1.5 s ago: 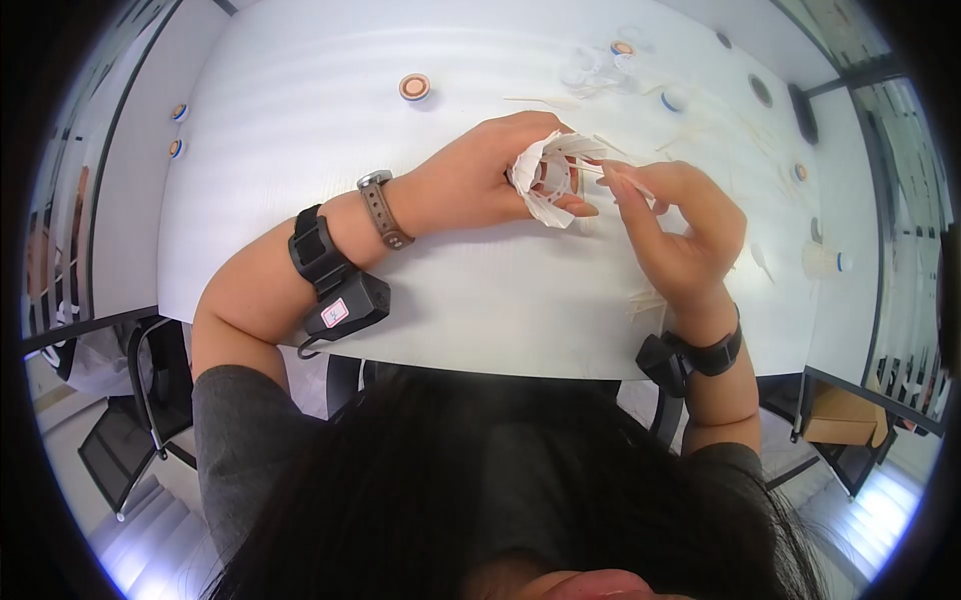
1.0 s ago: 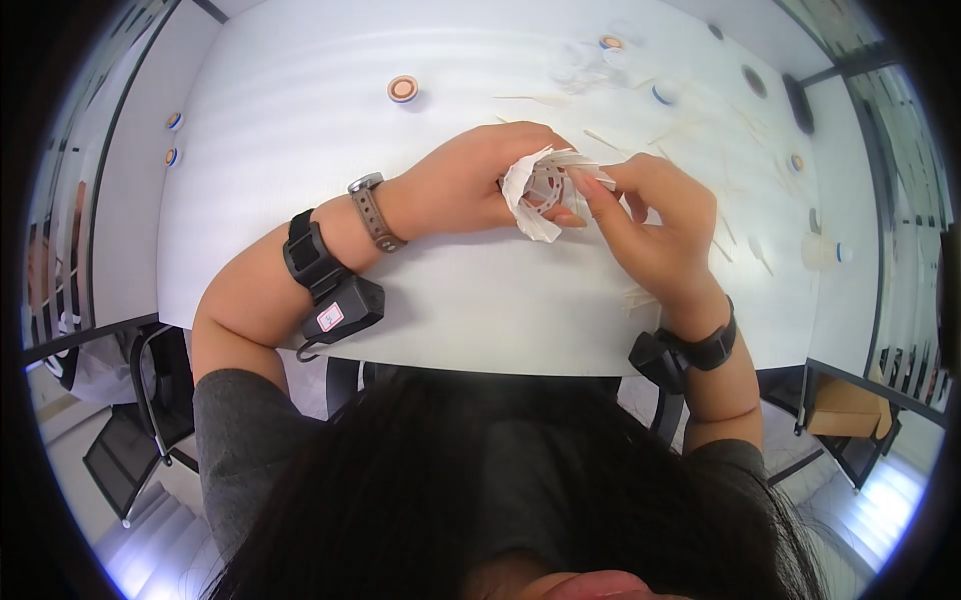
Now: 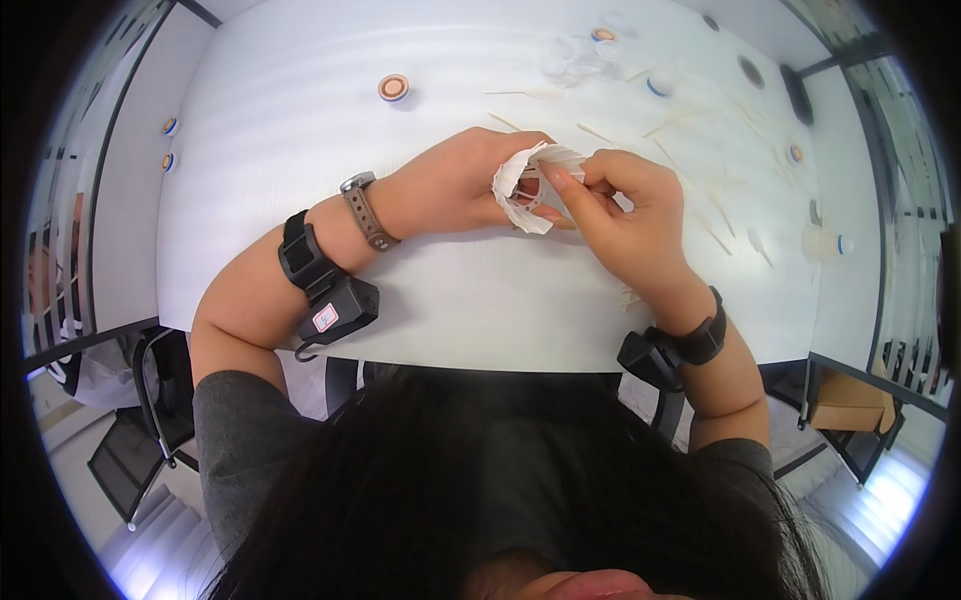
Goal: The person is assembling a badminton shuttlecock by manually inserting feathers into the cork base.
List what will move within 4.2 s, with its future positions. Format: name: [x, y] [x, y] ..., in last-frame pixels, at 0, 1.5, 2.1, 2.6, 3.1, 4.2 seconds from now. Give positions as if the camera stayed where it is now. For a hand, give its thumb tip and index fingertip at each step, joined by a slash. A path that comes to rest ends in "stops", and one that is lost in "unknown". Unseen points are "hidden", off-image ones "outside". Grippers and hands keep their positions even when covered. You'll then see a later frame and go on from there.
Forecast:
partly assembled white shuttlecock: [533, 184] [526, 104] [531, 100] [511, 84] [503, 78] [528, 147]
left hand: [545, 225]/[556, 174] [538, 145]/[537, 71] [553, 151]/[538, 73] [536, 134]/[516, 60] [544, 133]/[507, 49] [552, 175]/[555, 139]
right hand: [553, 178]/[573, 195] [692, 133]/[699, 100] [633, 158]/[621, 118] [625, 150]/[609, 117] [595, 168]/[594, 129] [641, 107]/[618, 145]

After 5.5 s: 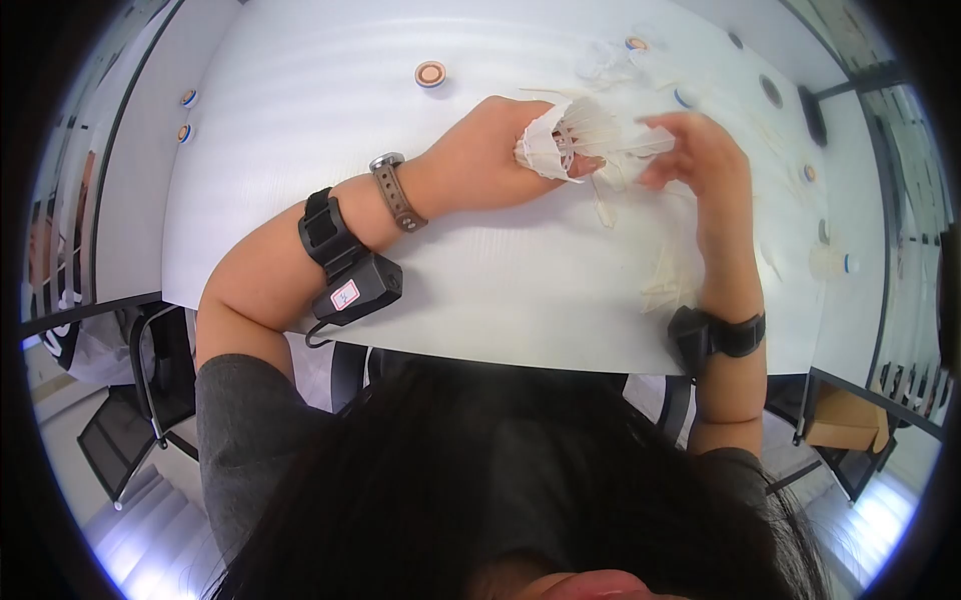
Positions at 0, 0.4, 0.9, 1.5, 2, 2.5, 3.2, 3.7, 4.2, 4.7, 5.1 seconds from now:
partly assembled white shuttlecock: [565, 139] [566, 141] [564, 150] [563, 150] [558, 137] [566, 150] [566, 152] [571, 162] [571, 170] stops
white feather: [649, 142] [647, 140] [630, 155] [648, 149] [640, 154] [628, 166] [631, 168] [627, 168] [618, 170] [616, 173] [609, 171]
left hand: [591, 174]/[587, 142] [592, 178]/[590, 143] [588, 183]/[583, 144] [583, 177]/[585, 139] [579, 168]/[580, 121] [582, 174]/[581, 141] [580, 176]/[579, 142] [577, 188]/[583, 150] [578, 198]/[581, 158] [579, 198]/[584, 158] [581, 199]/[574, 164]
right hand: [675, 121]/[653, 129] [638, 135]/[627, 156] [615, 158]/[610, 181] [646, 140]/[640, 164] [649, 155]/[650, 165] [632, 167]/[632, 167] [637, 170]/[640, 172] [623, 170]/[631, 176] [611, 173]/[617, 183] [605, 177]/[614, 194] [593, 180]/[609, 202]

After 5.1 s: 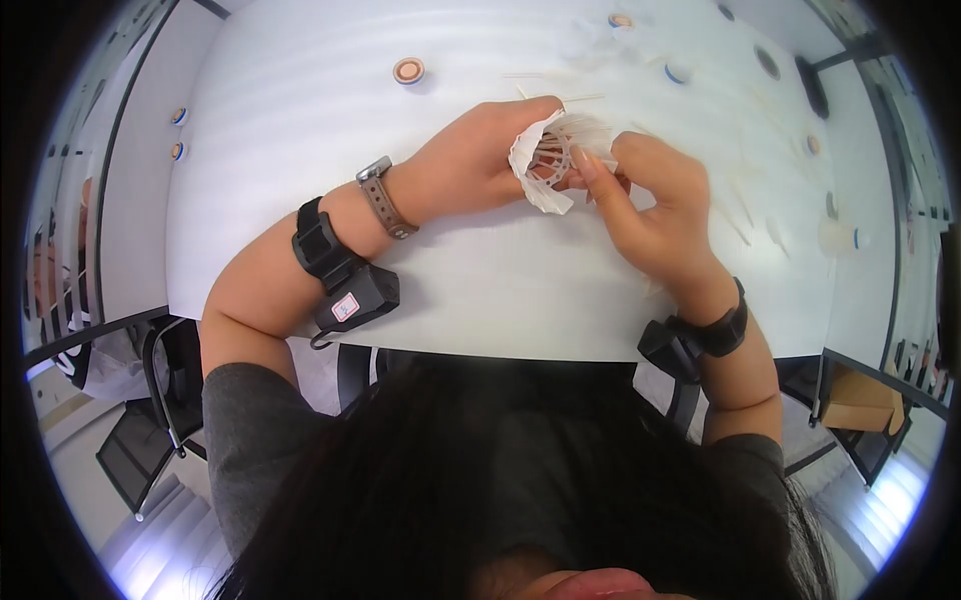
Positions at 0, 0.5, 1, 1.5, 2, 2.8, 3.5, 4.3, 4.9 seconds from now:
partly assembled white shuttlecock: [556, 157] [554, 163] [560, 121] [561, 125] [565, 122] [549, 98] stops
left hand: [571, 187]/[561, 151] [561, 182]/[556, 150] [580, 173]/[575, 106] [577, 174]/[576, 99] [569, 170]/[575, 99] [556, 144]/[560, 90] [556, 128]/[555, 87] stops
right hand: [580, 167]/[598, 188] [577, 161]/[604, 190] [640, 127]/[648, 132] [720, 115]/[767, 104] [707, 127]/[742, 104] [651, 194]/[679, 144] [683, 138]/[679, 109] [640, 142]/[651, 134] [643, 131]/[652, 117]

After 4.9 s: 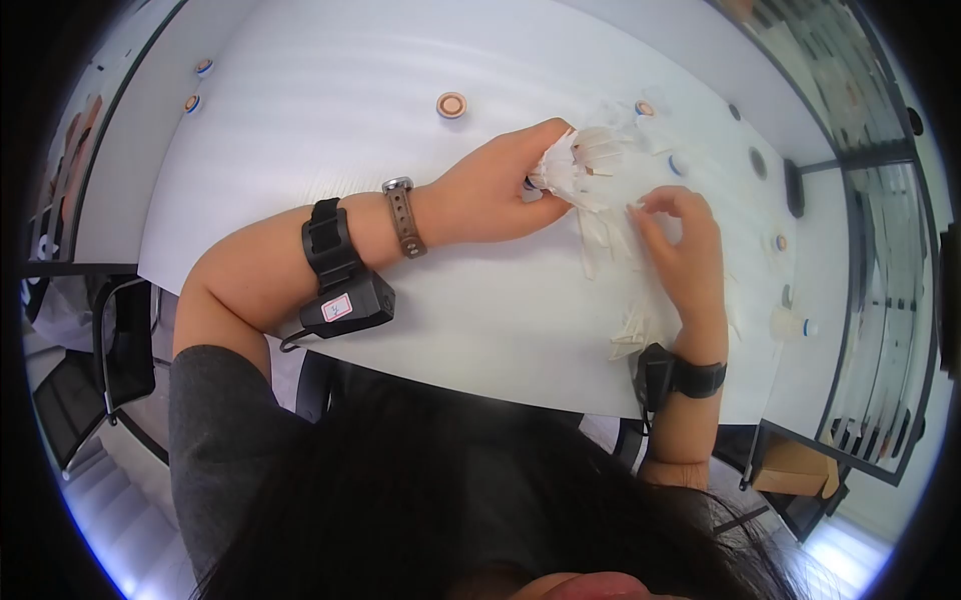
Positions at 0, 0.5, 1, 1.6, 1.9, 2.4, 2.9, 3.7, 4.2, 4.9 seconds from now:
partly assembled white shuttlecock: [578, 167] [574, 163] [574, 162] [574, 161] [569, 150] [564, 163] [561, 197] [556, 181] [554, 147] [545, 114]
white feather: hidden hidden hidden [592, 229] [612, 210] [637, 207] [632, 212] [675, 209] hidden hidden
left hand: [571, 198]/[580, 162] [569, 201]/[580, 159] [569, 201]/[577, 158] [566, 200]/[579, 157] [565, 193]/[579, 139] [585, 242]/[589, 153] [577, 229]/[578, 197] [572, 215]/[583, 184] [574, 183]/[578, 131] [566, 167]/[564, 103]
right hand: [640, 212]/[651, 201] [616, 225]/[626, 217] [613, 227]/[628, 222] [604, 246]/[613, 237] [611, 227]/[625, 226] [638, 204]/[634, 207] [627, 214]/[616, 203] [676, 201]/[680, 205] [651, 220]/[674, 163] [634, 231]/[633, 203]

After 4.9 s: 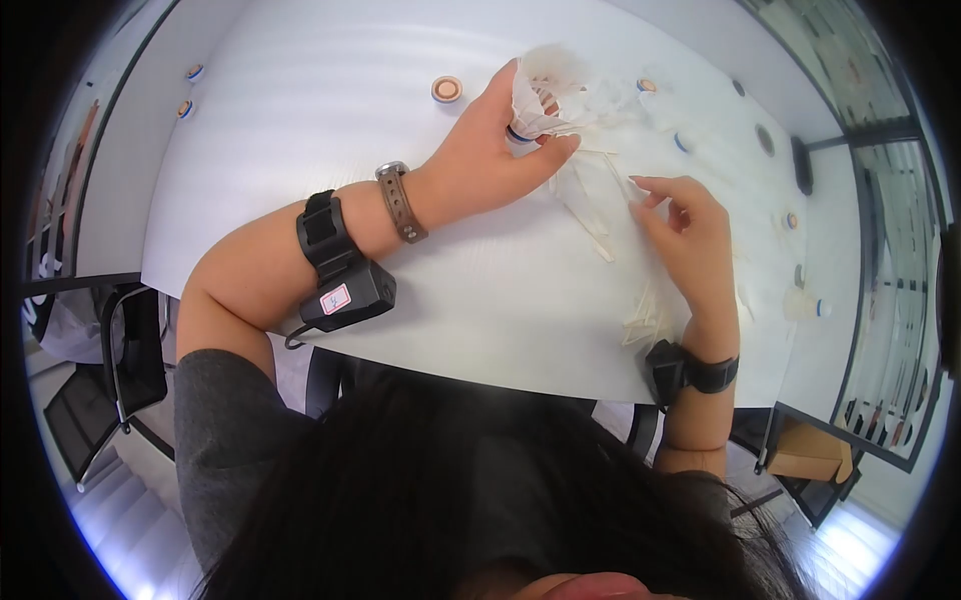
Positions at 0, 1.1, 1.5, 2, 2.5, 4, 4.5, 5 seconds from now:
partly assembled white shuttlecock: [547, 94] [554, 117] [552, 117] [545, 104] [532, 89] [552, 98] stops
left hand: [571, 147]/[565, 82] [577, 151]/[575, 118] [573, 152]/[574, 119] [567, 142]/[564, 115] [571, 137]/[560, 90] [576, 142]/[569, 99] stops
right hand: [644, 212]/[641, 183] [602, 222]/[600, 184] [597, 211]/[594, 177] [592, 206]/[598, 171] [573, 229]/[589, 175] [595, 225]/[604, 173] [595, 219]/[593, 173] [605, 228]/[598, 191]

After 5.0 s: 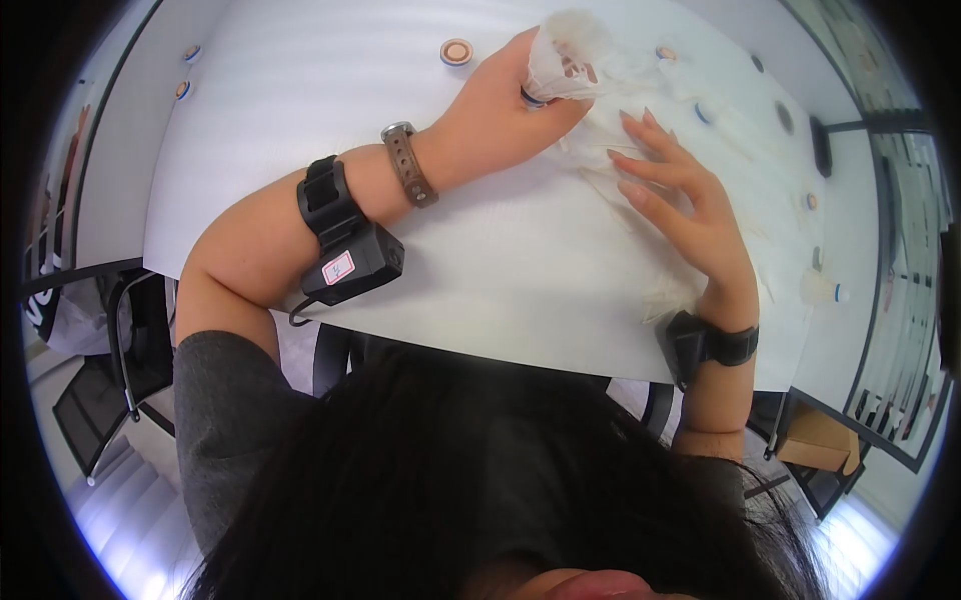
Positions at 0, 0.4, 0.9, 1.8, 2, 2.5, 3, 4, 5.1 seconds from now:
partly assembled white shuttlecock: [563, 60] [566, 61] [560, 63] [571, 77] [570, 78] [571, 83] [570, 85] [581, 96] [573, 86]
white feather: hidden hidden hidden [592, 131] [592, 131] [592, 131] [592, 131] [592, 146] [645, 113]
left hand: [592, 108]/[586, 64] [587, 108]/[582, 62] [578, 105]/[568, 62] [570, 116]/[566, 70] [571, 120]/[570, 72] [568, 126]/[572, 67] [568, 126]/[569, 67] [577, 129]/[575, 92] [607, 135]/[593, 99]
right hand: [625, 197]/[617, 159] [615, 210]/[606, 160] [611, 203]/[598, 160] [606, 210]/[611, 154] [610, 212]/[613, 152] [619, 214]/[621, 152] [626, 222]/[614, 158] [594, 235]/[594, 156] [746, 177]/[666, 100]

